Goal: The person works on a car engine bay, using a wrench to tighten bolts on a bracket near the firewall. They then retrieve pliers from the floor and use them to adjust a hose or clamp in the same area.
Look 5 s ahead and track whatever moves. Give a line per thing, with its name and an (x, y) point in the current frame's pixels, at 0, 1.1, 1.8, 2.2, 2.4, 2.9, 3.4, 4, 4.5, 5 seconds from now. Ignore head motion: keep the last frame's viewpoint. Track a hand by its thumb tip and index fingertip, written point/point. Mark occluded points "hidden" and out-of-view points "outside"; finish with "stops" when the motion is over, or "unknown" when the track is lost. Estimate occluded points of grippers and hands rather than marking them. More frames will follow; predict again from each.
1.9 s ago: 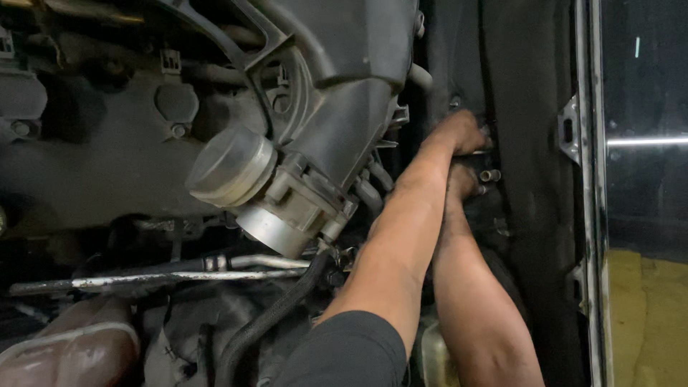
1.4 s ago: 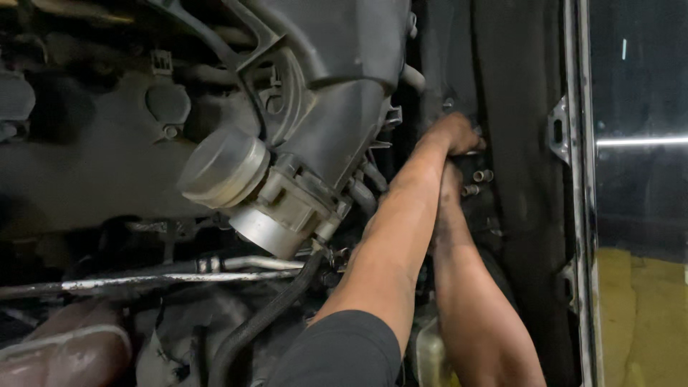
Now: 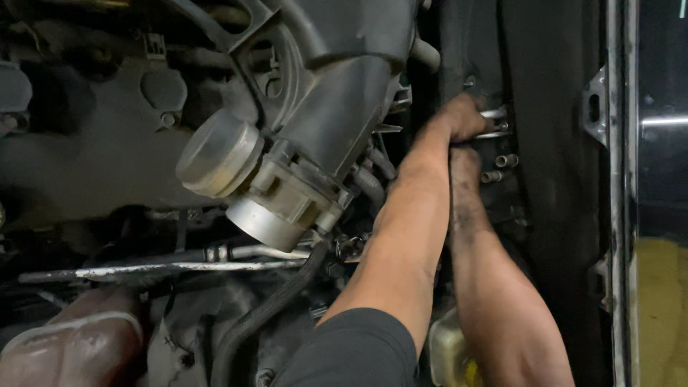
left hand: (492, 127)/(486, 116) (497, 117)/(504, 93) (484, 128)/(499, 111) (486, 137)/(503, 127) (488, 136)/(503, 123) (504, 129)/(498, 104) (502, 122)/(491, 95) (502, 117)/(483, 83) (498, 144)/(473, 114) (515, 91)/(512, 84)

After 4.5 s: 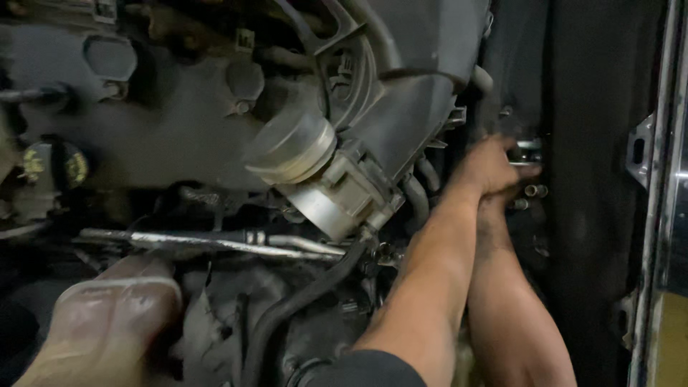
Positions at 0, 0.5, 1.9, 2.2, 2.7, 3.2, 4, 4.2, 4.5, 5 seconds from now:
left hand: (535, 169)/(512, 137) (578, 122)/(572, 114) unknown

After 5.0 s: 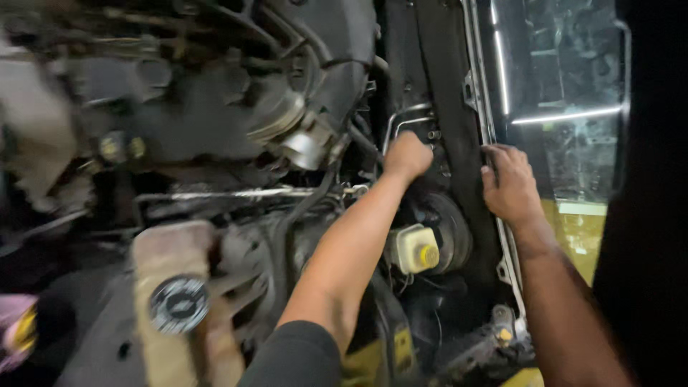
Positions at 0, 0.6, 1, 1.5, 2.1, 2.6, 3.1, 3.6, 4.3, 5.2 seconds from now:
black rubber hose with spring clamp: hidden hidden hidden (380, 96) (383, 100) (388, 102) (389, 103) (382, 97) (400, 116) (400, 116)
left hand: (420, 151)/(417, 148) (416, 145)/(405, 141) (396, 152)/(397, 146) (415, 135)/(413, 122) (422, 136)/(429, 122) (426, 140)/(432, 125) (417, 141)/(428, 120) (427, 138)/(416, 121) (424, 160)/(415, 144) (422, 154)/(406, 149)

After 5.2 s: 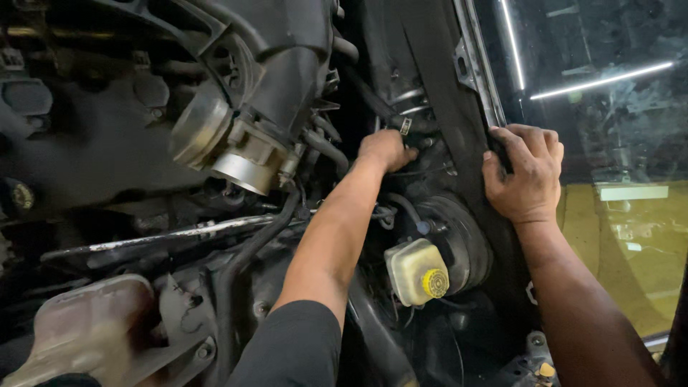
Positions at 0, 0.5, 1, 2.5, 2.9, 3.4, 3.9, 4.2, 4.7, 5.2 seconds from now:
left hand: (415, 154)/(397, 149) (416, 155)/(415, 147) (409, 153)/(413, 146) (400, 149)/(399, 151) (404, 152)/(402, 155) (406, 149)/(404, 152) (392, 142)/(393, 145) (399, 148)/(399, 151) (395, 151)/(392, 152) (382, 135)/(379, 133)

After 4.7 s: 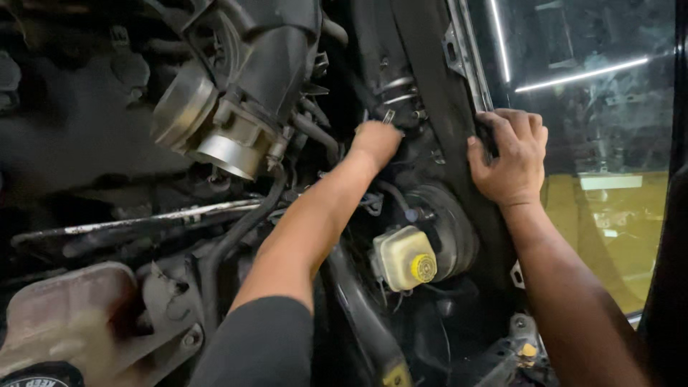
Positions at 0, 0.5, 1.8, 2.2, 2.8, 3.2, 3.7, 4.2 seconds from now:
left hand: (386, 139)/(383, 140) (373, 122)/(370, 120) (362, 158)/(368, 146) outside unknown
right hand: (474, 140)/(481, 119) (475, 137)/(485, 116) (459, 113)/(482, 104) (339, 178)/(370, 136) unknown

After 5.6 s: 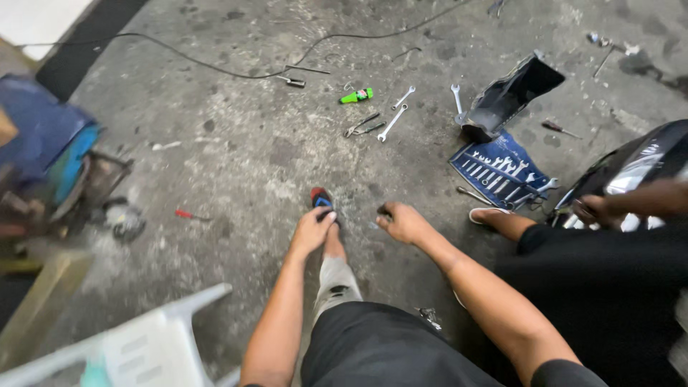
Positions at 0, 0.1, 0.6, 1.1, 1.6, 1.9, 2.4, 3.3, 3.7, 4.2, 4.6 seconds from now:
groove-joint pliers with black and teal handles: (363, 127) (363, 127) (363, 127) (363, 127) (367, 123) (370, 121) (373, 118) outside hidden hidden hidden
left hand: (333, 216)/(329, 210) (337, 202)/(334, 198) (342, 179)/(339, 179) (333, 185)/(332, 188) (321, 167)/(318, 171) (308, 141)/(314, 152) (321, 190)/(328, 199) outside outside outside outside
right hand: (380, 222)/(383, 214) (375, 208)/(378, 203) (368, 197)/(375, 195) (375, 172)/(374, 161) (363, 183)/(366, 183) (319, 182)/(324, 182) (311, 223)/(318, 222) outside outside outside outside

